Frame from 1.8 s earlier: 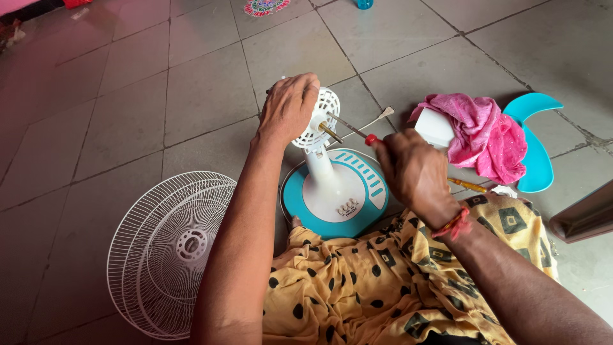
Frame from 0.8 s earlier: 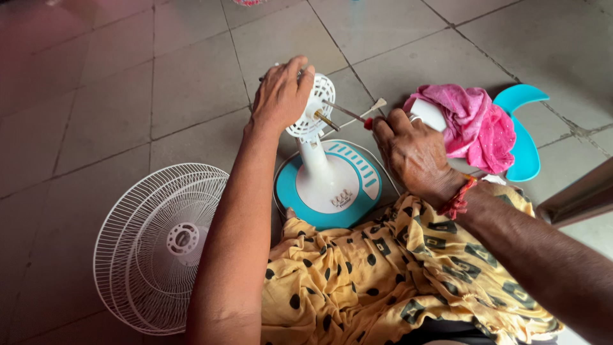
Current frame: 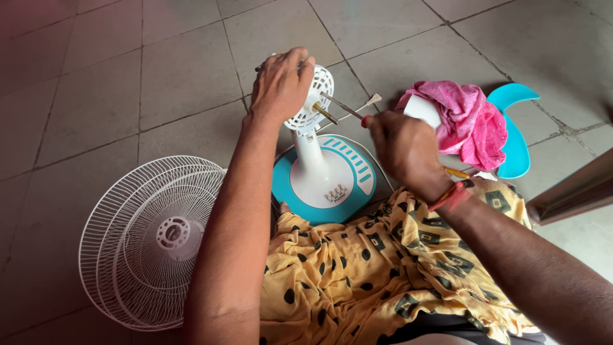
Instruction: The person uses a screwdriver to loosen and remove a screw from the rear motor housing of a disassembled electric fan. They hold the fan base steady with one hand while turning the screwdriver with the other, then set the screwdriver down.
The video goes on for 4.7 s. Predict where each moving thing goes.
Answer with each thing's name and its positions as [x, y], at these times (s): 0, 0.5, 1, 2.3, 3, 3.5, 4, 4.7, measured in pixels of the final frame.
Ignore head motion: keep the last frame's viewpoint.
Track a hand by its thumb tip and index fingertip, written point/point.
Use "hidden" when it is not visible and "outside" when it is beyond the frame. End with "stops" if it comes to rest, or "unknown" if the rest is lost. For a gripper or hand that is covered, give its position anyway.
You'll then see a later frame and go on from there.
white and teal table fan body: [308, 149] [309, 152] [311, 151] [314, 146] [312, 149] [312, 152] [320, 154] [323, 148]
left hand: [309, 61]/[303, 56] [308, 64]/[301, 58] [294, 54]/[298, 55] [302, 55]/[303, 47] [306, 59]/[303, 51] [306, 59]/[307, 55] [333, 84]/[343, 82] [332, 92]/[342, 89]
right hand: [370, 120]/[373, 124] [371, 125]/[378, 119] [374, 131]/[378, 122] [371, 124]/[378, 109] [374, 132]/[380, 117] [375, 119]/[365, 134] [375, 139]/[380, 122] [375, 135]/[381, 123]

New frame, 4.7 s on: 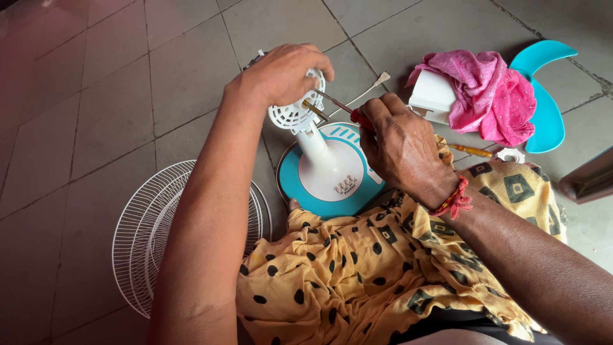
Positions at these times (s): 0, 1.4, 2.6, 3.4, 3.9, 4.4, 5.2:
red-handled screwdriver: [356, 116] [359, 123] [349, 116] [362, 127] [345, 139] [341, 140] [333, 67]
white and teal table fan body: [313, 146] [310, 147] [298, 151] [301, 153] [303, 146] [302, 148] [308, 135]
left hand: [315, 84]/[327, 79] [306, 70]/[296, 63] [294, 59]/[292, 59] [295, 84]/[290, 57] [287, 75]/[284, 52] [288, 74]/[286, 54] [282, 104]/[270, 102]
right hand: [364, 129]/[370, 114] [371, 131]/[373, 128] [358, 126]/[358, 111] [361, 135]/[363, 123] [346, 150]/[348, 134] [345, 148]/[344, 145] [322, 85]/[328, 68]

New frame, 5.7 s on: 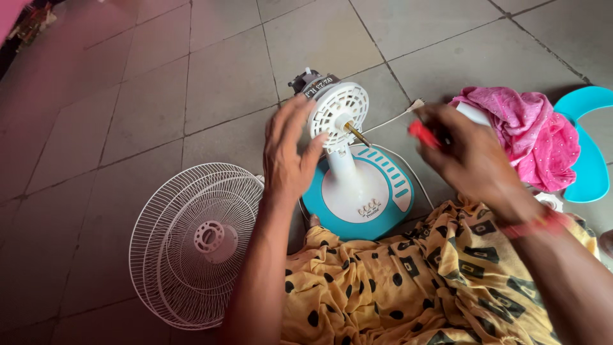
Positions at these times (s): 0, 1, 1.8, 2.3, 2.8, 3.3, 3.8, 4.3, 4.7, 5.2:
red-handled screwdriver: [418, 130] [386, 144] [382, 142] [375, 148] [363, 148] [374, 148] [377, 145] [371, 148] [371, 151] [374, 143]
white and teal table fan body: [341, 163] [339, 163] [336, 162] [333, 165] stops
left hand: [324, 135]/[309, 102] [336, 121]/[322, 81] [304, 76]/[311, 67] [310, 65]/[316, 65] [307, 61]/[327, 74] [304, 57]/[327, 72] [307, 60]/[329, 71] [341, 137]/[342, 107] [338, 125]/[336, 110] [336, 121]/[334, 84]
right hand: [425, 152]/[421, 117] [396, 169]/[397, 149] [392, 161]/[393, 144] [386, 177]/[386, 150] [379, 178]/[371, 156] [383, 155]/[387, 153] [383, 138]/[385, 150] [377, 148]/[379, 162] [377, 174]/[392, 140] [389, 163]/[401, 148]

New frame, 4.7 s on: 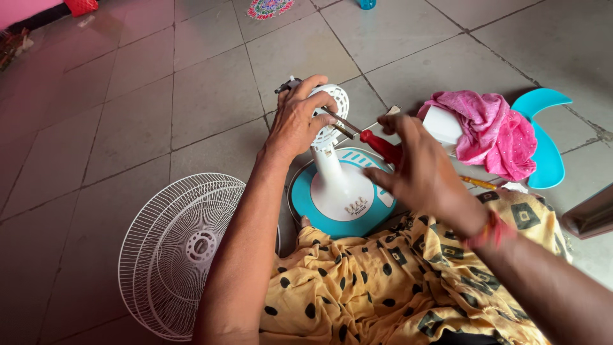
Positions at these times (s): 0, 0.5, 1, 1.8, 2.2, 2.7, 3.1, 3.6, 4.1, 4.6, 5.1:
red-handled screwdriver: [367, 137] [369, 132] [370, 134] [370, 135] [370, 133] [368, 132] [364, 136] [366, 132] [383, 131] [379, 132] [374, 139]
white and teal table fan body: [328, 164] [331, 161] [332, 159] [336, 157] [336, 157] [335, 160] [337, 161] [339, 159] [345, 160] stops
left hand: [334, 122]/[331, 109] [332, 119]/[329, 85] [333, 119]/[327, 85] [333, 118]/[325, 80] [334, 119]/[325, 76] [333, 118]/[332, 98] [335, 122]/[328, 74] [331, 124]/[316, 53] [341, 122]/[343, 94] [344, 106]/[329, 68] [329, 94]/[318, 60]
right hand: [374, 156]/[385, 127] [383, 149]/[393, 135] [379, 143]/[391, 141] [378, 143]/[390, 137] [375, 154]/[387, 137] [377, 124]/[379, 139] [384, 163]/[364, 140] [377, 155]/[369, 131] [395, 133]/[389, 132] [404, 155]/[382, 132] [380, 151]/[378, 137]

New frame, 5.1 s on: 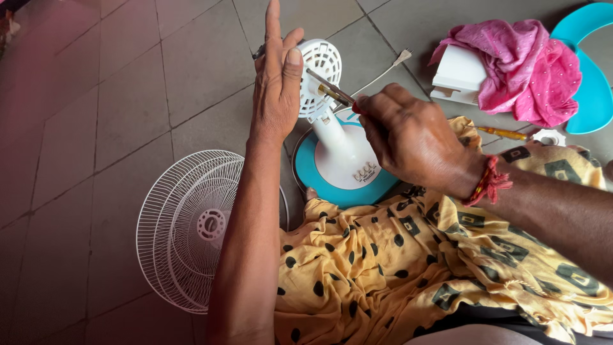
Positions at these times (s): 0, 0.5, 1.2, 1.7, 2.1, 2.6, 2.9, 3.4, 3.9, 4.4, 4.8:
red-handled screwdriver: [355, 106] [369, 103] [348, 98] [369, 86] [399, 99] [392, 94] [388, 96] [376, 91] [382, 91] [380, 90] [382, 95]
white and teal table fan body: [329, 132] [334, 130] [324, 130] [328, 131] [338, 122] [352, 119] [351, 119] [350, 126] [349, 127] [353, 120] [348, 131]
left hand: [292, 56]/[275, 10] [333, 85]/[322, 50] [344, 109]/[284, 5] [341, 104]/[286, 7] [315, 55]/[300, 20] [318, 41]/[313, 27] [310, 33]/[313, 34] [312, 28]/[316, 43] [316, 25]/[312, 40] [330, 30]/[320, 33] [332, 44]/[319, 29]
right hand: [364, 122]/[361, 103] [385, 94]/[369, 98] [367, 122]/[355, 96] [387, 83]/[377, 92] [408, 112]/[411, 95] [397, 107]/[398, 94] [393, 119]/[398, 94] [388, 111]/[388, 92] [382, 100]/[388, 83] [389, 79]/[391, 92] [387, 116]/[389, 96]

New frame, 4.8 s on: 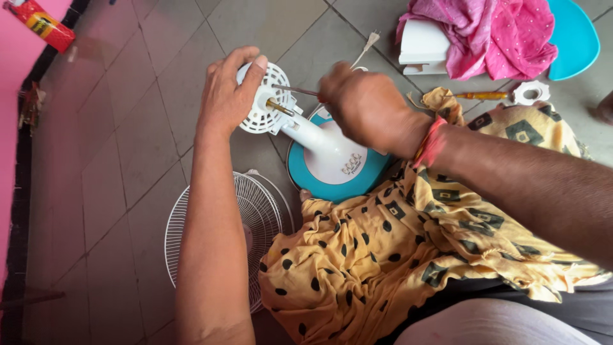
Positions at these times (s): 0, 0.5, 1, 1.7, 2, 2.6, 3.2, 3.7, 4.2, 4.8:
red-handled screwdriver: [321, 96] [324, 86] [320, 94] [313, 97] [317, 88] [320, 74] [319, 86] [325, 91] [325, 86] [366, 96]
white and teal table fan body: [307, 134] [306, 124] [303, 127] [301, 130] [303, 127] [302, 120] [303, 128] [301, 129] [301, 121] [306, 116]
left hand: [264, 60]/[254, 47] [262, 53]/[246, 40] [283, 94]/[284, 79] [268, 58]/[260, 45] [249, 40]/[253, 44] [253, 40]/[253, 39] [245, 44]/[247, 48] [254, 46]/[253, 43] [253, 29]/[249, 27] [242, 46]/[243, 40]
right hand: [331, 115]/[328, 95] [330, 79]/[342, 95] [322, 104]/[325, 97] [346, 119]/[318, 97] [342, 107]/[325, 91] [322, 90]/[331, 77] [331, 98]/[329, 84] [329, 102]/[330, 84] [327, 73]/[332, 90] [378, 111]/[372, 92]

